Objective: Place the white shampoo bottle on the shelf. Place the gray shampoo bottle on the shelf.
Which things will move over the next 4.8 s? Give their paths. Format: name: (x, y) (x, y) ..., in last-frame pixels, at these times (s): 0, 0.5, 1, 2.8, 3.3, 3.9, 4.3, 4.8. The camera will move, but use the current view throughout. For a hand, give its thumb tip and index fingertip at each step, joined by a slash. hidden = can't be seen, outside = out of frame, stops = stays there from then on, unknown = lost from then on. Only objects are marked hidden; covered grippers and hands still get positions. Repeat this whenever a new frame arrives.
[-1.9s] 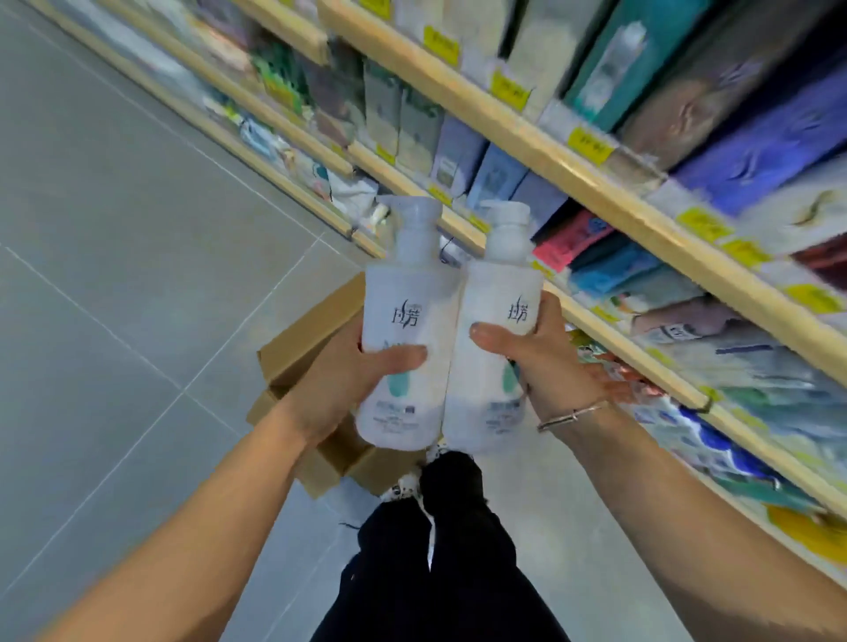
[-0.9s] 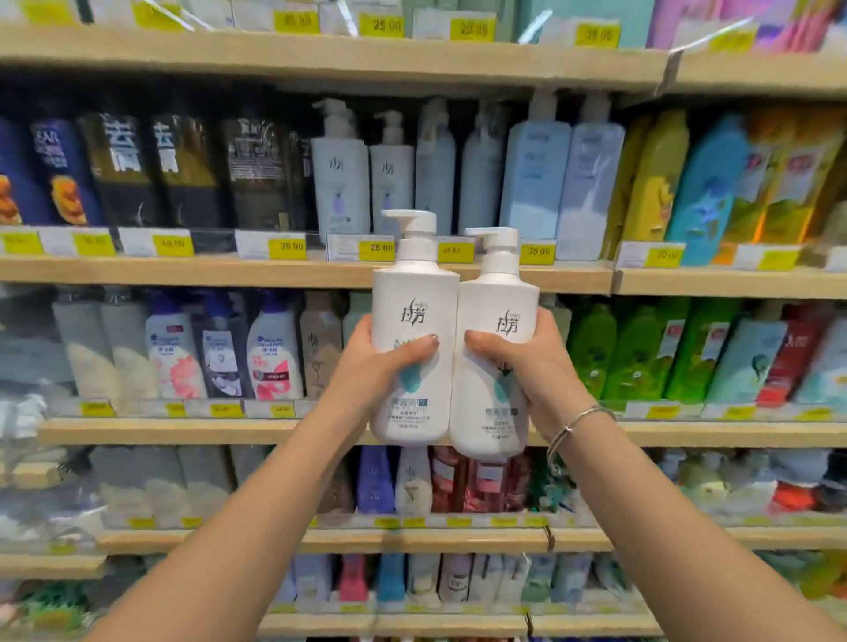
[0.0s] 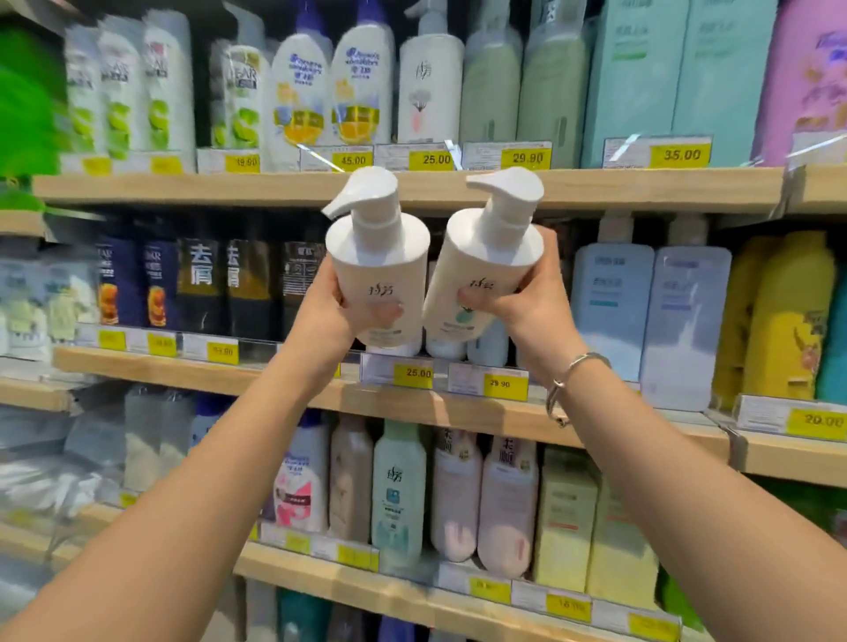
white pump shampoo bottle: (381, 271) (363, 292) (374, 292) hidden hidden hidden hidden hidden
white pump shampoo bottle: (479, 267) (437, 300) (439, 298) hidden hidden hidden hidden hidden
left hand: (407, 315)/(379, 252) (387, 304)/(356, 274) (397, 302)/(346, 259) outside outside outside outside outside
right hand: (460, 298)/(503, 238) (401, 297)/(445, 276) (406, 297)/(433, 313) outside outside outside outside outside

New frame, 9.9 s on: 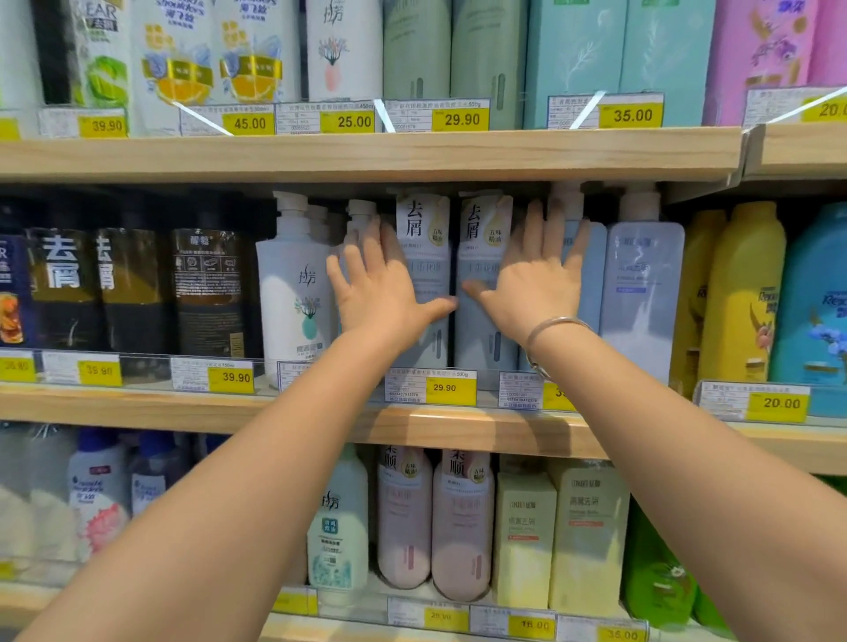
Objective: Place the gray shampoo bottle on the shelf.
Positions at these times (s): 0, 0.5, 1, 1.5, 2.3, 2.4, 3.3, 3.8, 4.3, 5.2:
white pump shampoo bottle: (355, 232) (355, 232) (355, 232) (344, 290) (350, 296) (346, 296) (342, 287) (344, 296) (344, 294) (340, 290)
left hand: (458, 293)/(387, 262) (300, 295)/(240, 259) (288, 314)/(271, 268) (273, 301)/(259, 232) (325, 294)/(312, 243) (337, 293)/(318, 241) (339, 267)/(322, 230) (304, 284)/(272, 229) (308, 288)/(285, 226) (425, 268)/(398, 228)
right hand: (469, 275)/(521, 215) (329, 340)/(318, 315) (286, 310)/(326, 273) (308, 278)/(337, 253) (324, 275)/(327, 232) (329, 273)/(326, 228) (325, 276)/(325, 220) (333, 322)/(325, 227) (330, 308)/(325, 228) (454, 262)/(470, 234)

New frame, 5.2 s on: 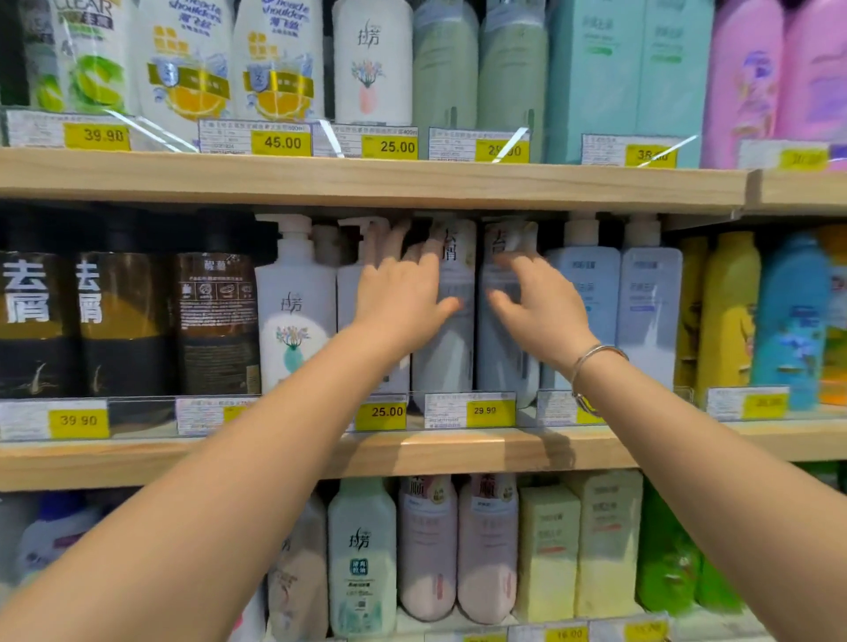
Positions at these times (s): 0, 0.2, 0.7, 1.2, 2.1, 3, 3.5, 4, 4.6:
blue shampoo bottle: (791, 320) (791, 320) (791, 320) (791, 320) (791, 320) (791, 320) (822, 320) stops
left hand: (461, 292)/(427, 252) (466, 291)/(437, 235) (456, 287)/(444, 224) (464, 280)/(438, 224) (517, 325)/(491, 242) (690, 330)/(675, 260) (754, 312)/(695, 272) (746, 312)/(695, 269) (759, 335)/(693, 268)
right hand: (491, 286)/(498, 258) (455, 285)/(466, 256) (437, 269)/(458, 284) (533, 234)/(534, 237) (510, 238)/(518, 221) (789, 283)/(805, 261) (794, 312)/(810, 304) (793, 310)/(801, 309) (793, 334)/(775, 322)

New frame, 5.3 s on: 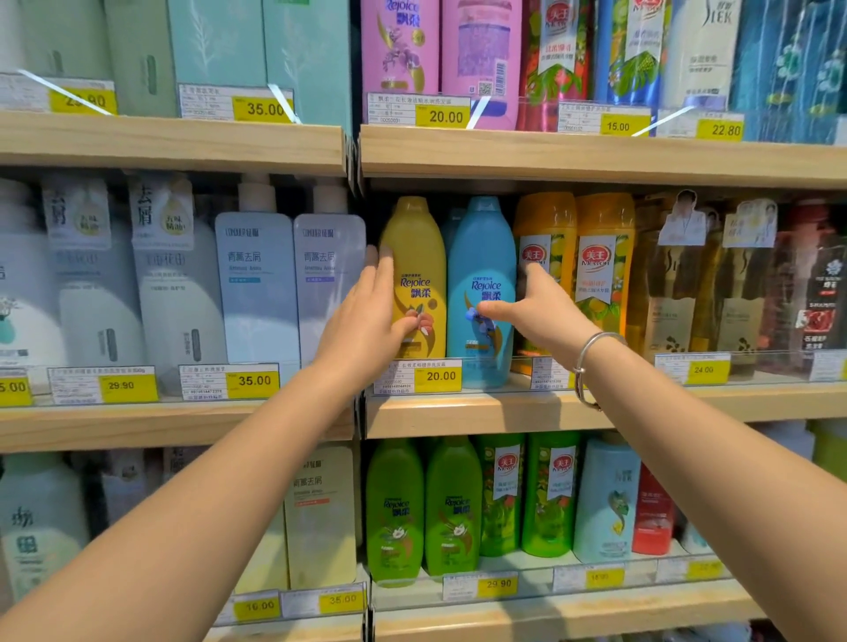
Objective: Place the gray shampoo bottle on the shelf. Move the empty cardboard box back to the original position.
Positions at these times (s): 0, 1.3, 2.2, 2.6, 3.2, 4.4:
left hand: (423, 312)/(390, 245) outside unknown
right hand: (475, 304)/(504, 274) outside outside outside outside unknown

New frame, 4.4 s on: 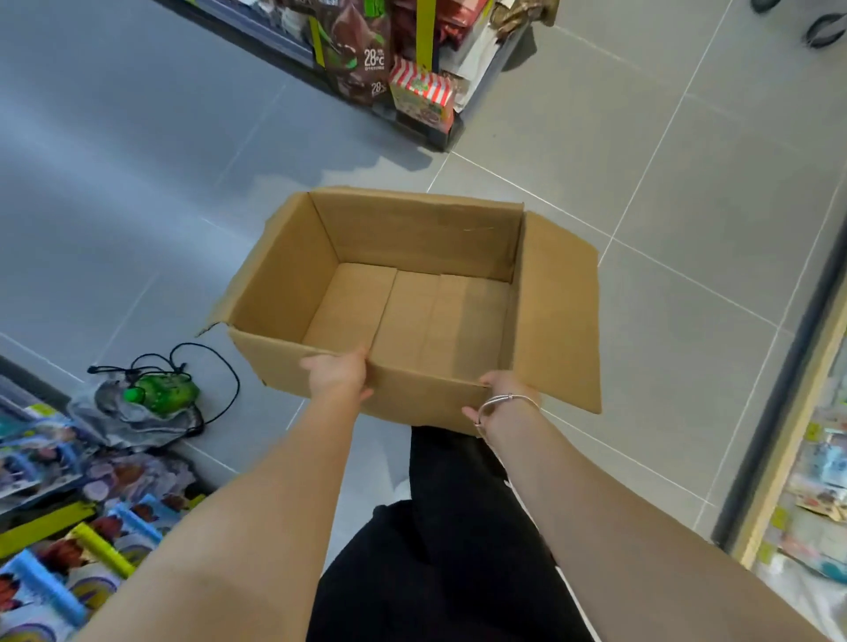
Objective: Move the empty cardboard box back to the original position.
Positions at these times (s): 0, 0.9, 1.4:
open cardboard box: (413, 307) (310, 145) (343, 158)
left hand: (364, 351)/(334, 360) (287, 190)/(276, 192) (327, 204)/(318, 205)
right hand: (479, 388)/(489, 382) (374, 210)/(379, 207) (394, 222)/(405, 211)

